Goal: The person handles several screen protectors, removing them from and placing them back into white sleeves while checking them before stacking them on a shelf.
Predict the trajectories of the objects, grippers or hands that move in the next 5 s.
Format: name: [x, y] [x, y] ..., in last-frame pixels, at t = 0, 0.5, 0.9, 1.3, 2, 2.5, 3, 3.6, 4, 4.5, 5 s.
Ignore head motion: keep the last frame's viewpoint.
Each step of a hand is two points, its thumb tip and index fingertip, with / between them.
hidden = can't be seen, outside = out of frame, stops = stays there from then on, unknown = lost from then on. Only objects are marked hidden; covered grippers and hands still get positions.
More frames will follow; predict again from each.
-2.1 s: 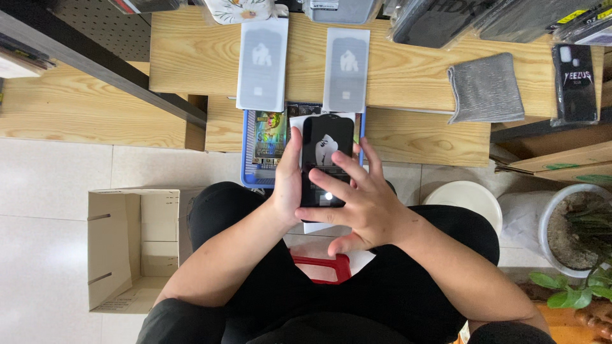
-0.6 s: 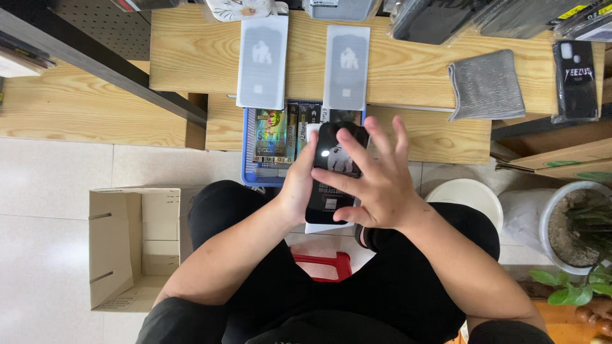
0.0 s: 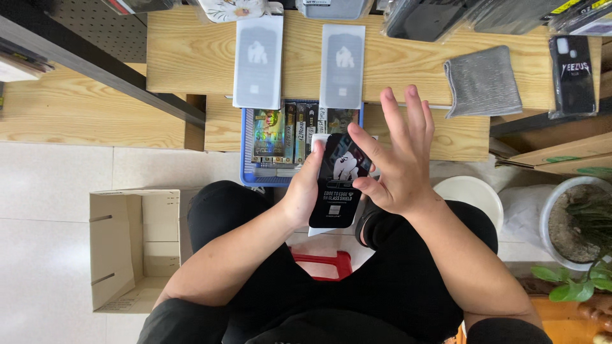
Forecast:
black glass screen protector with gorilla logo: [340, 181] [337, 177] [327, 170] [304, 148] [289, 139] [302, 141] [288, 139] [306, 143] [325, 157] [355, 176] [357, 162]
white translucent sleeve: [333, 184] [329, 178] [324, 171] [305, 152] [291, 140] [295, 146] [294, 146] [300, 150] [307, 167] [340, 172] [339, 156]
left hand: [323, 144]/[367, 148] [313, 136]/[359, 147] [302, 127]/[349, 137] [273, 113]/[327, 117] [250, 107]/[306, 99] [261, 111]/[274, 82] [240, 109]/[268, 80] [263, 112]/[282, 88] [317, 133]/[319, 99] [368, 187]/[369, 135] [367, 175]/[346, 110]
right hand: [353, 187]/[347, 127] [363, 186]/[361, 117] [356, 200]/[350, 131] [342, 230]/[326, 163] [343, 247]/[322, 185] [321, 245]/[301, 198] [343, 219]/[335, 167] [329, 244]/[313, 196] [346, 249]/[320, 203] [380, 193]/[361, 139] [366, 161]/[357, 117]

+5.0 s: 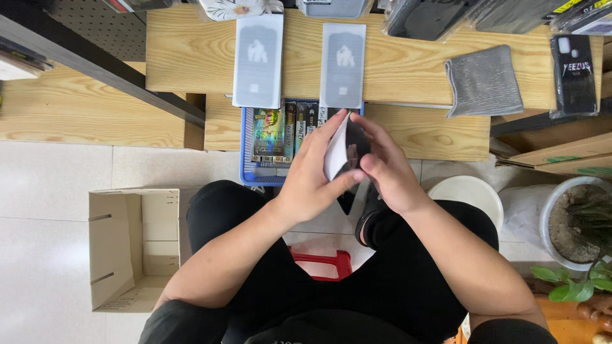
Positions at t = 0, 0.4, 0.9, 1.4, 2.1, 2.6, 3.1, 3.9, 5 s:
black glass screen protector with gorilla logo: [355, 161] [404, 145] [401, 151] [401, 148] [397, 153] [428, 130] [412, 130] [343, 182] [336, 146]
white translucent sleeve: [337, 155] [318, 142] [326, 153] [331, 155] [332, 157] [339, 150] [353, 157] [343, 182] [336, 145]
left hand: [365, 173]/[344, 108] [304, 124]/[313, 133] [331, 127]/[322, 143] [335, 132]/[324, 147] [326, 133]/[325, 142] [333, 148]/[334, 149] [348, 159]/[351, 154] [352, 151]/[349, 160] [301, 122]/[311, 133]
right hand: [364, 160]/[356, 115] [459, 114]/[370, 122] [452, 131]/[382, 134] [451, 120]/[371, 125] [436, 145]/[366, 138] [493, 122]/[474, 75] [446, 118]/[457, 95] [377, 141]/[356, 141] [312, 184]/[306, 190]

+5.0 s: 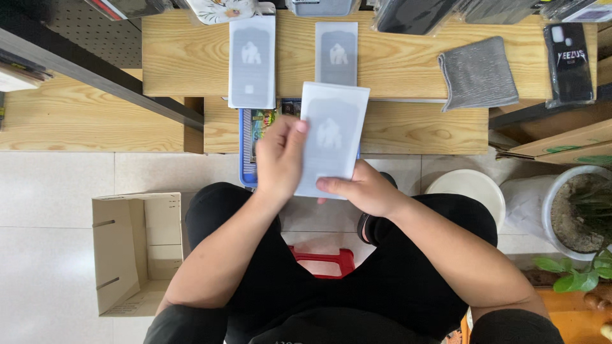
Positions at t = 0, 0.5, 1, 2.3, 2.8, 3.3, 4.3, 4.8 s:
black glass screen protector with gorilla logo: [330, 141] [360, 157] [330, 173] [248, 61] stops
white translucent sleeve: [330, 140] [360, 157] [330, 172] [248, 61] stops
black glass screen protector with gorilla logo: [337, 62] [337, 62] [337, 62] [337, 62] [338, 62] [311, 98] [331, 171] [328, 149]
white translucent sleeve: [337, 60] [337, 60] [337, 60] [337, 60] [338, 61] [311, 97] [330, 172] [329, 168]
left hand: [296, 119]/[307, 129] [351, 157]/[334, 167] [310, 128]/[322, 154] [252, 82]/[238, 59] [339, 127]/[327, 104] [301, 91]/[296, 88] [307, 148]/[371, 162] [315, 138]/[366, 153]
right hand: [308, 180]/[302, 186] [386, 114]/[381, 135] [343, 136]/[354, 166] [338, 119]/[341, 126] [341, 99]/[343, 106] [335, 140]/[334, 146] [338, 232]/[340, 224] [336, 207]/[350, 197]

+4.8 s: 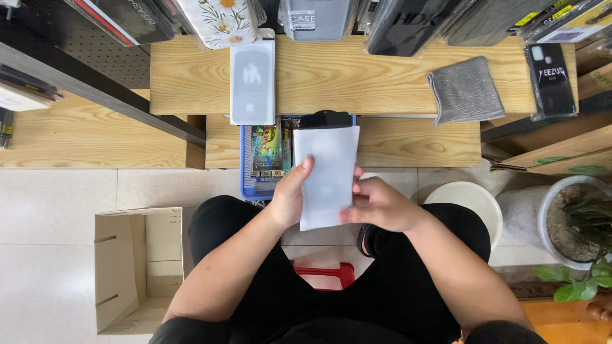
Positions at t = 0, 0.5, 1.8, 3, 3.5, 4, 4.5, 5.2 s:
black glass screen protector with gorilla logo: [325, 161] [367, 197] [353, 200] [331, 187] [303, 168] [328, 187] [303, 168] [334, 197]
white translucent sleeve: [326, 178] [362, 214] [346, 198] [328, 183] [298, 162] [328, 181] [298, 163] [335, 191]
left hand: [313, 151]/[361, 165] [352, 193]/[392, 211] [334, 166]/[381, 190] [308, 148]/[348, 154] [270, 131]/[327, 138] [306, 149]/[353, 161] [269, 133]/[325, 138] [327, 161]/[362, 175]
right hand: [335, 217]/[348, 207] [404, 171]/[366, 137] [387, 139]/[362, 135] [343, 209]/[327, 158] [313, 275]/[286, 232] [339, 203]/[334, 144] [309, 275]/[281, 228] [360, 207]/[332, 166]

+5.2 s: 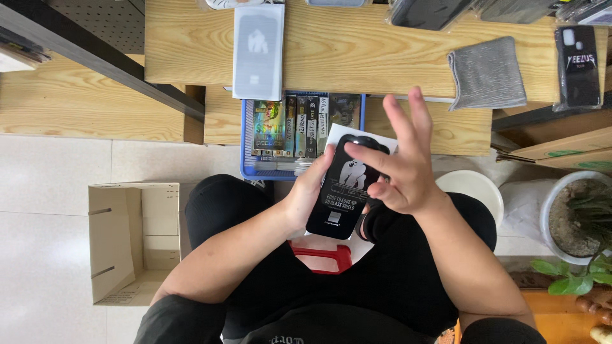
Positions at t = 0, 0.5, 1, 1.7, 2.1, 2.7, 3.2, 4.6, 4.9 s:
black glass screen protector with gorilla logo: [347, 186] [330, 159] [346, 182] [345, 178] [344, 176] [334, 175] [299, 144] [282, 140] [289, 141]
white translucent sleeve: [348, 180] [330, 156] [340, 180] [336, 177] [338, 175] [330, 168] [290, 133] [274, 134] [281, 136]
left hand: [338, 145]/[375, 162] [302, 116]/[355, 131] [341, 150]/[374, 164] [330, 150]/[365, 158] [323, 132]/[370, 152] [322, 122]/[347, 140] [268, 103]/[312, 107] [222, 105]/[296, 94] [228, 104]/[298, 96]
right hand: [373, 198]/[345, 152] [322, 257]/[296, 214] [350, 209]/[333, 157] [376, 187]/[373, 123] [379, 184]/[376, 114] [362, 189]/[362, 118] [343, 237]/[324, 174] [344, 227]/[328, 170] [335, 239]/[319, 184]

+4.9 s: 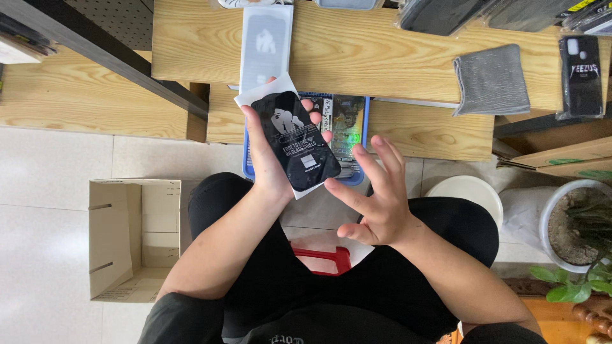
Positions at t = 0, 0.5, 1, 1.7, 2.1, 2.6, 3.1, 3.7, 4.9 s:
black glass screen protector with gorilla logo: [295, 140] [317, 150] [356, 160] [365, 173] [408, 164] [408, 166] [407, 165] [406, 167] [342, 151]
white translucent sleeve: [288, 136] [305, 146] [342, 165] [355, 154] [329, 145] [337, 146] [340, 148] [337, 148] [342, 159]
left hand: [237, 102]/[306, 96] [298, 115]/[315, 94] [366, 180]/[368, 122] [384, 189]/[358, 112] [323, 128]/[341, 140] [331, 134]/[335, 152] [333, 134]/[335, 152] [331, 134]/[332, 153] [319, 123]/[368, 138]
right hand: [339, 239]/[325, 185] [343, 260]/[314, 214] [376, 214]/[355, 163] [378, 162]/[369, 125] [460, 129]/[383, 131] [461, 147]/[393, 128] [457, 135]/[384, 133] [452, 140]/[382, 138] [406, 145]/[391, 117]

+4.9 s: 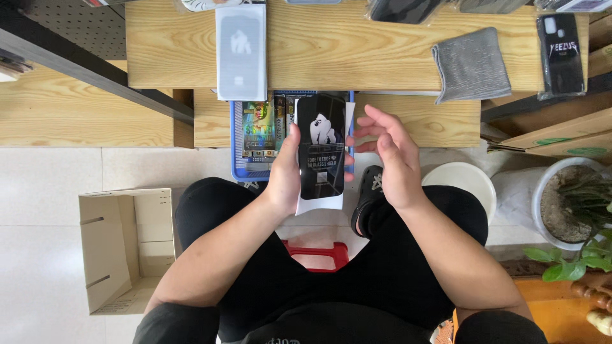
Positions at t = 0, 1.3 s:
black glass screen protector with gorilla logo: [321, 147] [360, 152]
white translucent sleeve: [322, 156] [351, 152]
left hand: [295, 121]/[347, 133] [350, 167]/[361, 131]
right hand: [383, 137]/[368, 110] [350, 162]/[367, 114]

